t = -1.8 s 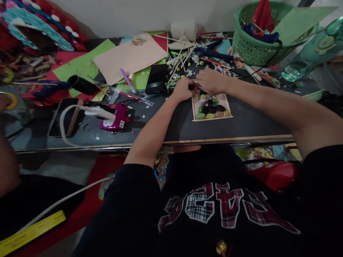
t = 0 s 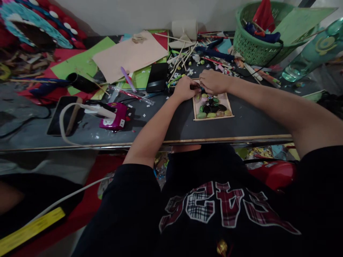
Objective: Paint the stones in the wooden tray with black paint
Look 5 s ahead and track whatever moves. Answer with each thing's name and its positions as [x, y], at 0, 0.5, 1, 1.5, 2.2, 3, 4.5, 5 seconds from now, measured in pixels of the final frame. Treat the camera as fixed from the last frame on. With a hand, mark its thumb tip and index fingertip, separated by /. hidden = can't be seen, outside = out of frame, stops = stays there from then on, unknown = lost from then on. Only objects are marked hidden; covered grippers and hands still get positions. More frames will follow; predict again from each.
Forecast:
thin white tape roll: hidden hidden hidden hidden hidden [217, 74] [219, 66] [224, 64]
left hand: [200, 91]/[197, 89] [203, 89]/[199, 85] [208, 79]/[208, 78] [208, 85]/[206, 80] [207, 81]/[204, 82] [197, 75]/[196, 80] [190, 76]/[187, 80] [188, 74]/[187, 73]
right hand: [199, 93]/[202, 91] [202, 84]/[199, 79] [211, 84]/[206, 82] [210, 86]/[205, 84] [208, 88]/[204, 83] [216, 78]/[210, 82] [217, 79]/[215, 75] [218, 78]/[217, 74]

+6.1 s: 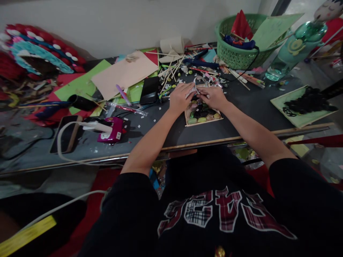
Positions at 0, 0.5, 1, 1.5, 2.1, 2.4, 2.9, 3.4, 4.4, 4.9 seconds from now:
thin white tape roll: [202, 85] [202, 85] [204, 88] hidden hidden hidden hidden hidden [225, 86] [225, 86]
left hand: [196, 92]/[196, 84] [197, 94]/[197, 90] [199, 91]/[197, 92] [201, 90]/[199, 89] [200, 94]/[196, 92] [199, 95]/[197, 93] [199, 95]/[197, 92] [197, 93]/[197, 92] stops
right hand: [197, 96]/[194, 90] [198, 95]/[195, 92] [198, 90]/[196, 93] [199, 91]/[199, 95] [196, 93]/[198, 96] [196, 93]/[199, 98] [198, 92]/[197, 95] [197, 91]/[197, 94] [197, 88]/[197, 87] [196, 89]/[197, 90]

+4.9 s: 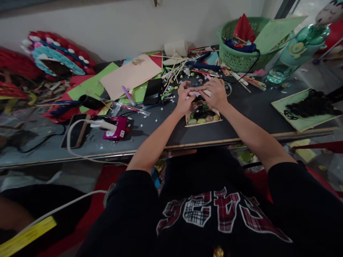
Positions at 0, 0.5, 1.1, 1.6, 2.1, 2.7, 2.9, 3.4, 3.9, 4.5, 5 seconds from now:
right hand: [197, 91]/[198, 92] [197, 90]/[199, 92] [196, 94]/[195, 94] [197, 91]/[199, 91] [204, 84]/[203, 85] [210, 82]/[210, 83] [213, 83]/[211, 81] [205, 79]/[204, 74] [199, 77]/[196, 69] [198, 77]/[198, 69] [195, 73]/[200, 65]

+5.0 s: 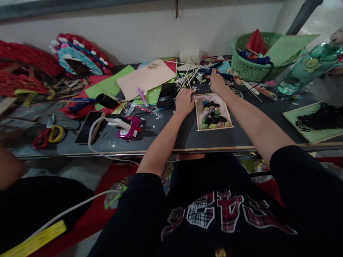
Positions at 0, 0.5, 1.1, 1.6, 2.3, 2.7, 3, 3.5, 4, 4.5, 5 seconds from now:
black oval stone: hidden hidden hidden [206, 79] [210, 98] [212, 105] [211, 105] [212, 104] [211, 105] [211, 104] [207, 101]
left hand: [193, 96]/[196, 94] [193, 97]/[196, 94] [192, 97]/[195, 95] [193, 97]/[196, 94] [203, 104]/[210, 96] [210, 106]/[214, 104] [209, 105]/[210, 106] [209, 105]/[212, 105] [198, 94]/[196, 96] [191, 91]/[189, 95] [187, 90]/[191, 87]
right hand: [207, 80]/[212, 73] [209, 78]/[208, 71] [208, 68]/[212, 79] [205, 81]/[207, 77] [207, 102]/[206, 79] [211, 108]/[209, 86] [210, 108]/[210, 88] [208, 109]/[207, 87] [207, 107]/[205, 89] [208, 107]/[207, 88] [206, 104]/[206, 86]

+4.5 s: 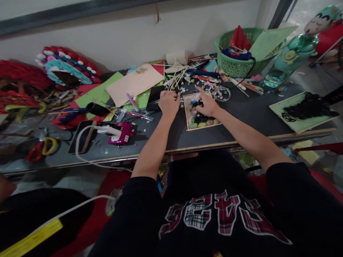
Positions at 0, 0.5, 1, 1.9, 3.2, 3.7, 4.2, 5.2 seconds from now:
black oval stone: [200, 103] [196, 100] [196, 98] [195, 95] [194, 93] [194, 94] [194, 94] [199, 101]
left hand: [179, 92]/[178, 95] [174, 91]/[178, 88] [193, 100]/[195, 98] [180, 91]/[178, 89] [191, 96]/[189, 87] [193, 95]/[192, 91] [183, 89]/[185, 95] [197, 102]/[199, 99]
right hand: [198, 106]/[195, 87] [195, 103]/[193, 86] [190, 102]/[194, 84] [193, 98]/[195, 82] [194, 94]/[199, 79] [192, 97]/[196, 81] [193, 95]/[199, 81] [191, 107]/[191, 83]

